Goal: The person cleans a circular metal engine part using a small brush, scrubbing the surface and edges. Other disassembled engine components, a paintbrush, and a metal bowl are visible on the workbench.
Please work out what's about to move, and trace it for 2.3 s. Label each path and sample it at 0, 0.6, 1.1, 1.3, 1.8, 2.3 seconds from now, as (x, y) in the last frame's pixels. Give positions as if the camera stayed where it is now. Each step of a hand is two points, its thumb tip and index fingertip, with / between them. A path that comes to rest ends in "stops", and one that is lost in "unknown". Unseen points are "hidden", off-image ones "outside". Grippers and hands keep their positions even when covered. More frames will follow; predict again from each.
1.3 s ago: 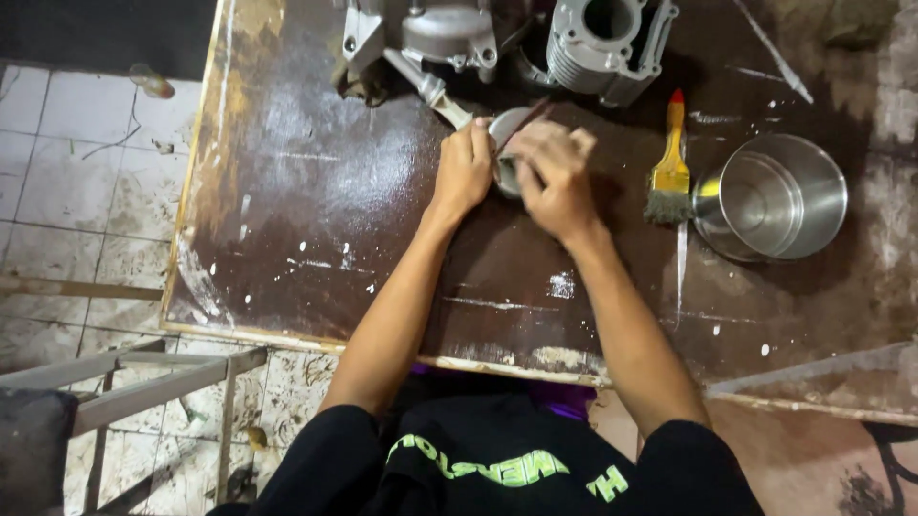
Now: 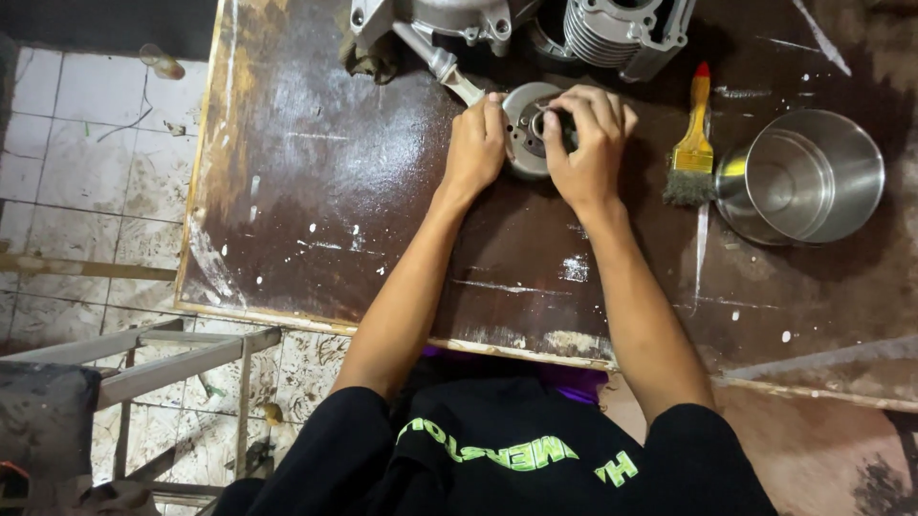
small reddish-brown scrubbing tool: (549, 106) hidden hidden hidden (533, 123) (551, 102)
right hand: (545, 114)/(554, 107) (515, 140)/(533, 116) (516, 138)/(530, 112) (518, 143)/(530, 117) (508, 152)/(529, 118) (513, 161)/(521, 139)

